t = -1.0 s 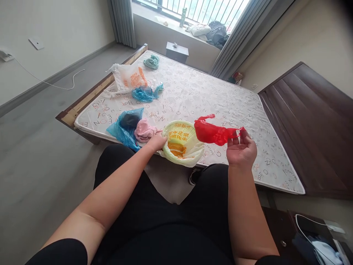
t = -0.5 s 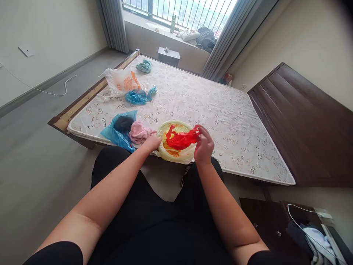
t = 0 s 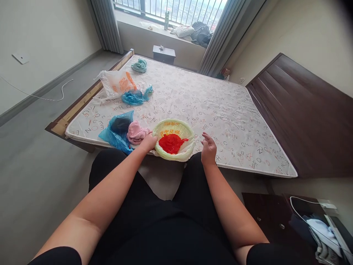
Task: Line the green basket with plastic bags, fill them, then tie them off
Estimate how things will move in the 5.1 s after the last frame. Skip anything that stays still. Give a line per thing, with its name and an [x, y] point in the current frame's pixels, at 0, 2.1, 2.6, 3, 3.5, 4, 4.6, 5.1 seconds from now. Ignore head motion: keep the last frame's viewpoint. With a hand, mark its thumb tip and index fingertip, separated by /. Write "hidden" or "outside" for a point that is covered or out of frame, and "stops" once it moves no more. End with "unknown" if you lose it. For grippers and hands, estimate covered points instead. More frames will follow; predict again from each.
right hand: [205, 139]/[202, 135] [188, 142]/[184, 145] [187, 151]/[185, 150] [196, 151]/[199, 150] [193, 146]/[195, 147] [191, 147]/[193, 146] stops

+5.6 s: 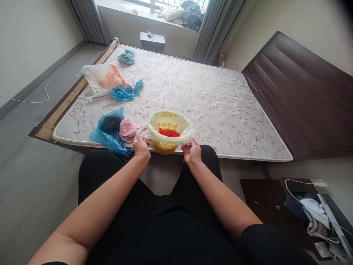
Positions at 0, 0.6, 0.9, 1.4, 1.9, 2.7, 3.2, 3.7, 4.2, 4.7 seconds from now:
red plastic bag: [169, 134] [166, 138] [164, 139] [165, 140] [166, 140] [171, 145] stops
white plastic bag with orange print: [168, 130] [168, 133] [167, 134] [169, 135] [171, 137] [176, 144] [178, 144] stops
green plastic basket: [168, 134] [168, 135] [166, 135] [167, 135] [168, 137] [175, 144] [175, 144] [176, 144] [178, 146] [179, 147]
left hand: [142, 135]/[141, 139] [154, 137]/[151, 135] [153, 138]/[150, 131] [153, 139]/[150, 131] [152, 139]/[149, 131] [156, 140]/[155, 135] [157, 141]/[156, 134] [157, 141]/[157, 135] stops
right hand: [191, 137]/[191, 140] [184, 138]/[187, 144] [176, 148]/[181, 153] [203, 131]/[197, 135] [202, 129]/[203, 131] [205, 126]/[206, 125] [201, 140]/[200, 141] [209, 132]/[210, 128] [205, 126]/[204, 128] [193, 126]/[194, 130]

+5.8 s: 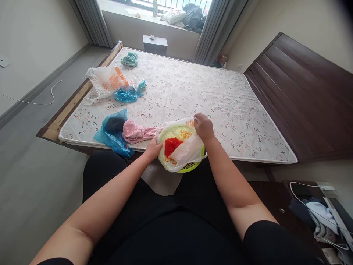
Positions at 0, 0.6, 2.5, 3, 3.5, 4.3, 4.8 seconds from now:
red plastic bag: [173, 146] [176, 143] [166, 133] hidden hidden [168, 132] [171, 132]
white plastic bag with orange print: [181, 146] [182, 146] [171, 126] [172, 123] [172, 125] stops
green plastic basket: [181, 149] [183, 147] [172, 131] stops
left hand: [162, 143]/[163, 136] [163, 144]/[164, 136] [134, 123]/[138, 125] [125, 118]/[133, 116] [155, 133]/[152, 124] [156, 134]/[148, 116] [153, 128]/[145, 113]
right hand: [195, 120]/[192, 117] [186, 113]/[189, 120] [209, 120]/[210, 124] [221, 121]/[216, 120] [200, 126]/[197, 123] [194, 136]/[195, 129] [198, 134]/[202, 134]

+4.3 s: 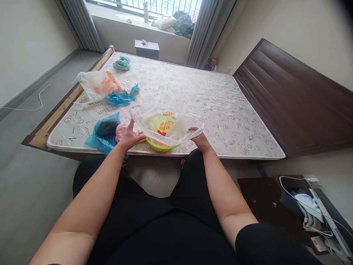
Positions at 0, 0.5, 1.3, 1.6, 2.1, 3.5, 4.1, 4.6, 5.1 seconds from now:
white plastic bag with orange print: [165, 128] [167, 128] [165, 128] [166, 127] [165, 131] [163, 136] [164, 135] [168, 140] [167, 140]
left hand: [149, 137]/[141, 119] [146, 131]/[137, 116] [128, 116]/[131, 123] [126, 117]/[129, 123] [122, 121]/[121, 130] [156, 134]/[153, 140] [166, 142]/[164, 147] [168, 142]/[167, 129] [160, 132]/[157, 135]
right hand: [186, 137]/[188, 131] [190, 135]/[194, 135] [193, 131]/[194, 126] [197, 130]/[199, 125] [199, 130]/[201, 129] [160, 144]/[160, 133] [159, 145]/[158, 144] [158, 142]/[156, 142] [176, 124]/[177, 131]

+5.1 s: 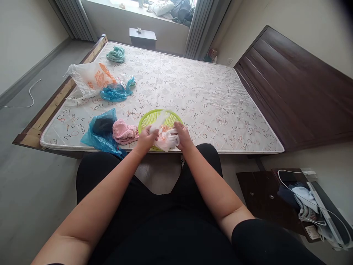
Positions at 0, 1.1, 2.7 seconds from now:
left hand: [159, 129]/[156, 132] [133, 121]/[131, 129] [164, 135]/[165, 132]
right hand: [175, 120]/[176, 128] [188, 132]/[181, 119] [163, 129]/[164, 131]

